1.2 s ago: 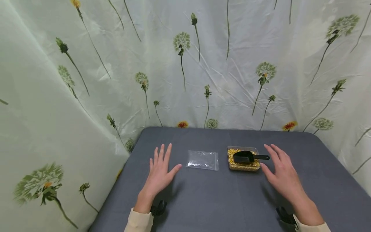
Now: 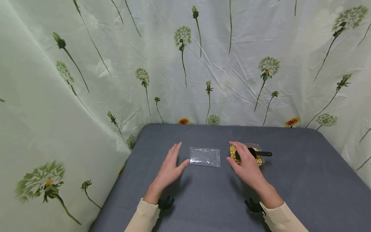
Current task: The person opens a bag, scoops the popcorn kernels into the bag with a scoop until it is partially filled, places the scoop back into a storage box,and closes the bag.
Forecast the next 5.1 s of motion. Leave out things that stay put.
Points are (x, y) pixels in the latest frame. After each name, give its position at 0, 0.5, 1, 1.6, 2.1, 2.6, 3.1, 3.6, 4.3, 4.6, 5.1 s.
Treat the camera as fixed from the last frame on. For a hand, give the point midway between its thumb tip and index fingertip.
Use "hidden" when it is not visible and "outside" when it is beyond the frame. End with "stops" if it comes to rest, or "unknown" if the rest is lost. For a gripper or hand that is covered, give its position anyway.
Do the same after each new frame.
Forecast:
clear plastic zip bag: (205, 157) (205, 157) (205, 157) (205, 157) (205, 156) (205, 159) (204, 159) (202, 159) (205, 164) (205, 164) (206, 168)
left hand: (184, 152) (186, 151) (188, 152) (192, 153) (199, 156) (197, 157) (199, 159) (200, 159) (203, 161) (203, 161) (205, 164)
right hand: (227, 151) (221, 154) (213, 159) (213, 158) (214, 157) (217, 158) (211, 162) (208, 162) (205, 162) (204, 165) (205, 170)

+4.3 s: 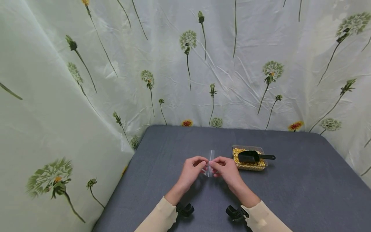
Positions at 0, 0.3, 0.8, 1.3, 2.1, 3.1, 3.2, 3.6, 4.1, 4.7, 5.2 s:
clear plastic zip bag: (209, 165) (209, 166) (210, 169) (210, 170) (210, 171) (211, 172) (212, 173) (212, 174) (212, 172) (211, 170) (212, 168)
left hand: (206, 163) (206, 163) (209, 165) (207, 166) (209, 167) (210, 170) (210, 171) (211, 170) (208, 168) (202, 168) (199, 168)
right hand: (209, 164) (207, 166) (208, 171) (207, 172) (208, 172) (211, 174) (211, 173) (212, 173) (216, 170) (218, 170) (219, 169)

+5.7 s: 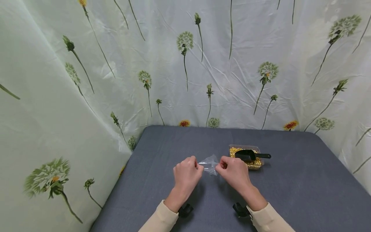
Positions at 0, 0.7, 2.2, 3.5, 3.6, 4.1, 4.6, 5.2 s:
left hand: (193, 169) (210, 164) (210, 164) (211, 168) (210, 168) (210, 166) (208, 165) (207, 164)
right hand: (221, 169) (214, 167) (213, 168) (216, 171) (216, 169) (224, 162) (232, 161) (249, 161)

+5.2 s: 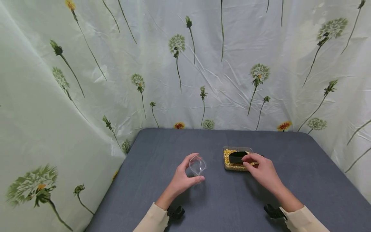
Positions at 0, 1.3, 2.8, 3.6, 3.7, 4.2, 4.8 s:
black plastic scoop: (241, 157) (244, 157) (243, 156) (255, 155) (256, 154) (255, 152) (247, 154)
right hand: (242, 163) (255, 159) (252, 158) (262, 155) (263, 154) (260, 152) (251, 155)

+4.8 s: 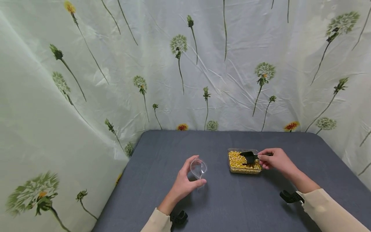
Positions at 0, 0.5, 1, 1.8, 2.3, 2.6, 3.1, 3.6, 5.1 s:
clear plastic zip bag: (198, 171) (199, 172) (199, 172) (199, 167) (202, 164) (204, 163) (205, 162) (208, 162) (208, 164)
black plastic scoop: (253, 157) (247, 157) (250, 158) (255, 158) (255, 157) (254, 155) (251, 153) (245, 150) (222, 158)
left hand: (200, 169) (201, 170) (202, 170) (202, 165) (204, 161) (206, 161) (207, 159) (209, 159) (214, 162)
right hand: (257, 157) (250, 159) (255, 159) (263, 160) (265, 159) (265, 157) (261, 154) (254, 151) (231, 157)

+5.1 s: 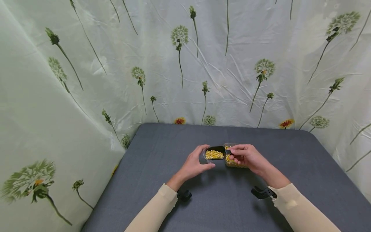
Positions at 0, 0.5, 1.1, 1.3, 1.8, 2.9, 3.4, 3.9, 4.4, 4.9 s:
black plastic scoop: (220, 153) (217, 155) (214, 157) (214, 157) (214, 156) (218, 154) (225, 150) (236, 149) (245, 154) (254, 155)
left hand: (211, 156) (212, 158) (213, 159) (211, 159) (210, 158) (206, 157) (205, 158) stops
right hand: (228, 152) (224, 153) (221, 155) (220, 155) (220, 155) (224, 154) (233, 150) (244, 150) (252, 154) (261, 155)

